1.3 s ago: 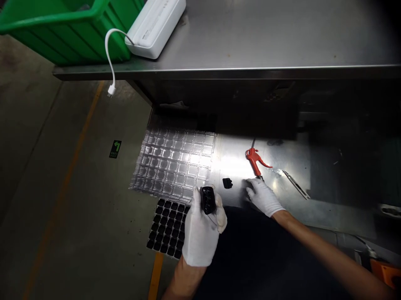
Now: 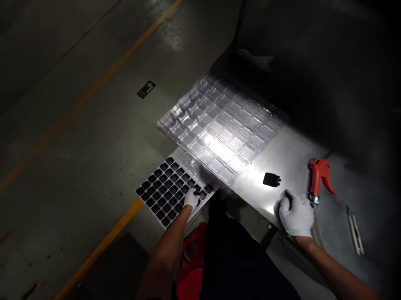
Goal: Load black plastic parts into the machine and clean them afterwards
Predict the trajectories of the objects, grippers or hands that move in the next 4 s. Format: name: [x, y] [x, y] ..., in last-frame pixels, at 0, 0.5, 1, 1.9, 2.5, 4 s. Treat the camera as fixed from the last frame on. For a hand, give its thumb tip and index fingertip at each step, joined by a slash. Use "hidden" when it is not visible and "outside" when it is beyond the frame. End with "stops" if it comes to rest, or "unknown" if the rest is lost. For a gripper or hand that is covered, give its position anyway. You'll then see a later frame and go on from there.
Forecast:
black plastic part: [197, 191] [204, 181] [205, 182] hidden hidden hidden
black plastic part: [271, 179] [271, 179] [271, 179] [270, 176] [281, 181] [266, 105]
left hand: [200, 189]/[197, 188] [207, 178]/[205, 177] [209, 178]/[205, 177] [277, 183]/[275, 169] [293, 183]/[285, 177] [281, 109]/[260, 105]

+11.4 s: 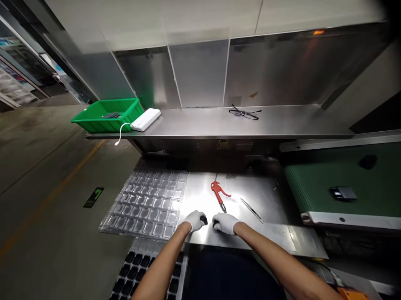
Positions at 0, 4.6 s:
left hand: [207, 222]/[205, 219] outside

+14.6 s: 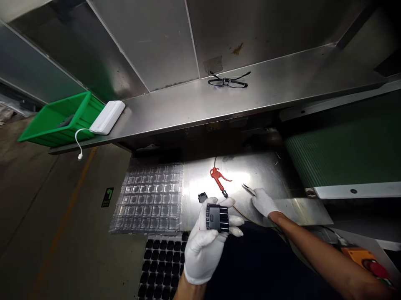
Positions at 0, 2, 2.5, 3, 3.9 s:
black plastic part: [217, 218] [219, 209] [225, 197] stops
metal tweezers: [249, 191] [234, 206] [246, 197] [248, 196] [250, 198]
left hand: [215, 229]/[220, 199] [218, 203]/[216, 204] unknown
right hand: [254, 196]/[253, 196] [234, 209]/[240, 208] [245, 200]/[251, 202] stops

